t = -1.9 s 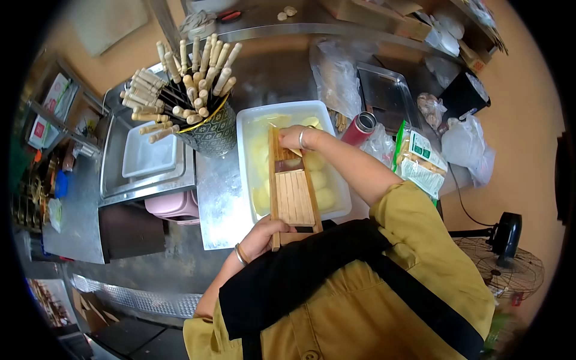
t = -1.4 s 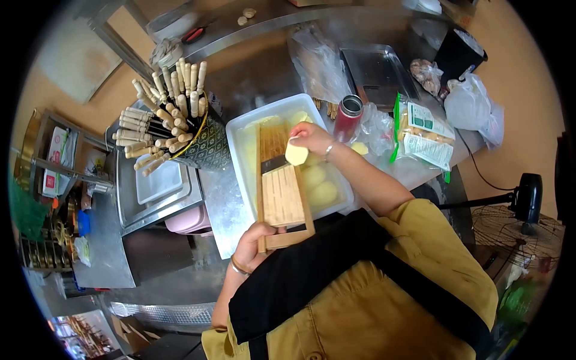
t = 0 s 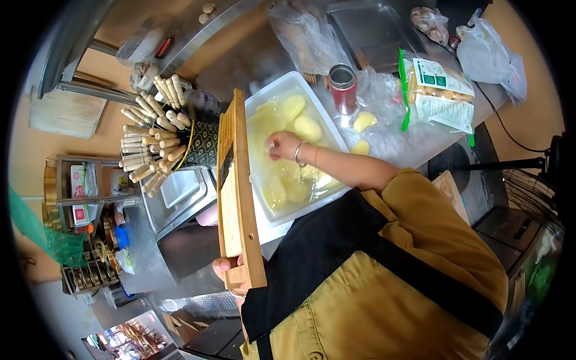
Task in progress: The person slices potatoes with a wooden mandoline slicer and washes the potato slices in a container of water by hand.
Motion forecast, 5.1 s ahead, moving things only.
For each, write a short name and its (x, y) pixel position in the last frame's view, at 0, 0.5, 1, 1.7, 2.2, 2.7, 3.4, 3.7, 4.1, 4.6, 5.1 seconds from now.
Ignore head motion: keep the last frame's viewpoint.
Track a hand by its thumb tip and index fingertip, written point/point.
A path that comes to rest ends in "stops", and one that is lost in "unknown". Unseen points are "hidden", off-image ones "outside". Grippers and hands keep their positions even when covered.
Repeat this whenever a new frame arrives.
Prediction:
right hand: (269, 151)/(265, 149) (283, 162)/(279, 156) (285, 147)/(286, 132) (295, 156)/(304, 153) (330, 120)/(330, 116) (255, 120)/(256, 121) (263, 141)/(260, 140) (281, 153)/(283, 152) (284, 147)/(281, 141) (289, 143)/(290, 141) (301, 161)/(300, 160)

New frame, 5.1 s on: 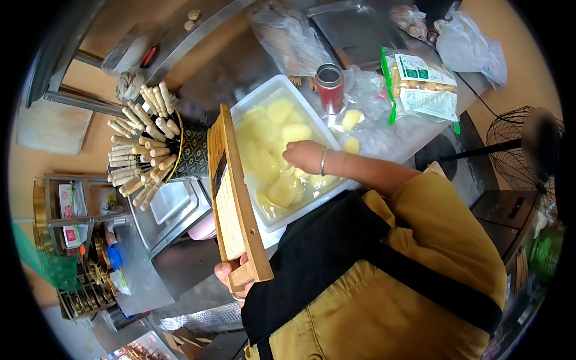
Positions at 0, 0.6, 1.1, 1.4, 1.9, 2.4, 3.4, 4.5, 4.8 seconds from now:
wooden mandoline slicer: (234, 194) (232, 193) (233, 205) (238, 202) (236, 200) (236, 201) (274, 182) (267, 187) (260, 180)
whole peeled potato: (296, 133) (296, 133) (296, 133) (296, 133) (288, 141) (280, 140) (294, 118) (245, 157) (245, 199)
left hand: (225, 266)/(238, 230) (221, 269)/(237, 237) (227, 282)/(243, 251) (230, 277)/(242, 241) (227, 274)/(241, 240) (226, 272)/(242, 238) (271, 228)/(284, 214) (281, 229)/(289, 220) (277, 227)/(285, 216)
right hand: (294, 163)/(293, 161) (311, 140)/(304, 134) (267, 168)/(259, 163) (273, 165)/(265, 165) (297, 146)/(286, 134) (276, 128)/(274, 137) (303, 99)/(286, 111) (254, 158)/(255, 143) (259, 204)/(258, 185)

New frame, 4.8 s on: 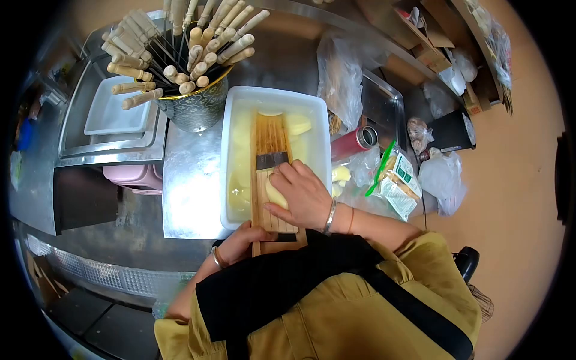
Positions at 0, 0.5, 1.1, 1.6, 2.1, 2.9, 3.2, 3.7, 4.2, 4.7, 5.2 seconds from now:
wooden mandoline slicer: (275, 178) (275, 186) (275, 188) (269, 181) (270, 188) (270, 189) (269, 189) (268, 192) (262, 192) (268, 193) (270, 196)
whole peeled potato: (276, 192) (271, 150) (268, 151) (266, 197) (262, 151) hidden hidden (259, 160) (261, 157) (263, 154) hidden
right hand: (269, 203)/(277, 183) (264, 160)/(271, 146) (263, 156)/(269, 141) (261, 196)/(265, 178) (258, 156)/(264, 147) (257, 139)/(262, 134) (256, 155)/(262, 151) (258, 152)/(261, 148) (251, 192)/(255, 186) (256, 144)/(263, 139) (262, 149)/(267, 146)

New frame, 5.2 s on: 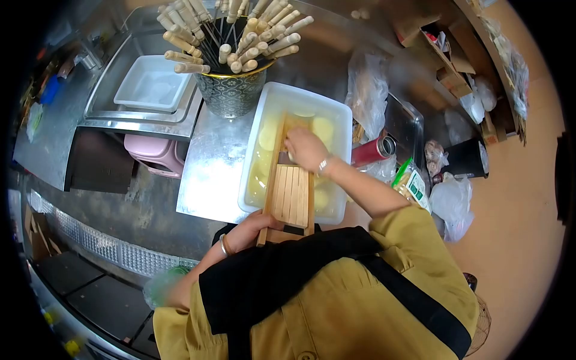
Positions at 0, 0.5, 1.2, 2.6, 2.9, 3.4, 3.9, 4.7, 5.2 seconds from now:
wooden mandoline slicer: (292, 180) (292, 180) (309, 184) (236, 188) (219, 188) (216, 191) (278, 181) (297, 168) (300, 156)
left hand: (280, 223)/(290, 215) (280, 221)/(289, 217) (290, 218)/(294, 218) (187, 265)/(220, 238) (177, 260)/(205, 235) (177, 259)/(206, 232) (206, 244)/(238, 231) (266, 206)/(268, 198) (270, 199)/(294, 201)
right hand: (289, 140)/(293, 139) (283, 159)/(289, 156) (304, 147)/(304, 143) (321, 144)/(320, 146) (297, 147)/(299, 137) (310, 153)/(313, 144) (314, 162)/(317, 148) (328, 144)/(323, 143) (324, 131)/(317, 129)

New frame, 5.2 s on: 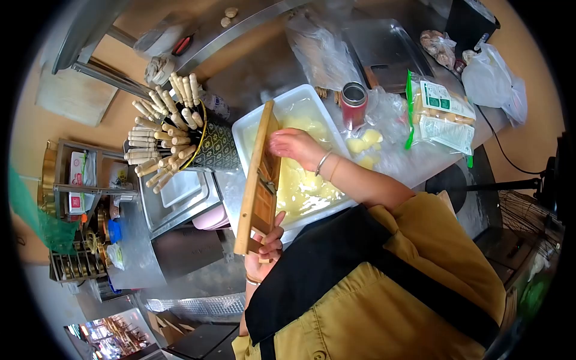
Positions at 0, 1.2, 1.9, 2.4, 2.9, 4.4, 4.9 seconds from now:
wooden mandoline slicer: (261, 180) (222, 221) (222, 223) (222, 220) (219, 220) (220, 212) (218, 209)
left hand: (255, 228)/(282, 216) (229, 268)/(251, 256) (227, 266)/(251, 254) (227, 264)/(250, 254) (224, 265)/(247, 253) (221, 256)/(244, 246) (220, 255)/(243, 245)
right hand: (281, 136)/(277, 138) (285, 180)/(273, 157) (291, 176)/(285, 174) (284, 198)/(277, 193) (278, 146)/(275, 142) (294, 134)/(299, 132) (286, 166)/(280, 152)

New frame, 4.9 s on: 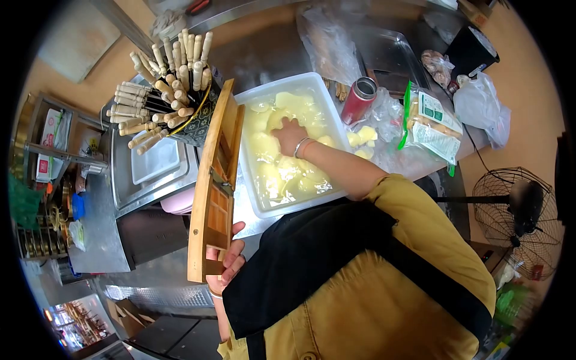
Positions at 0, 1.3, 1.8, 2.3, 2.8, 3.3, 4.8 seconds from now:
wooden mandoline slicer: (215, 180) (219, 180) (215, 183) (218, 180) (218, 185) (231, 177) (220, 188)
left hand: (211, 236)/(241, 224) (213, 240)/(245, 226) (213, 245)/(243, 231) (215, 243)/(247, 229) (217, 246)/(248, 234) (223, 238)/(255, 226) (213, 248)/(245, 231)
right hand: (281, 149)/(276, 134) (268, 138)/(265, 138) (272, 112)/(274, 103) (292, 106)/(294, 96) (276, 129)/(273, 126) (281, 186)/(267, 168) (291, 153)/(281, 142)

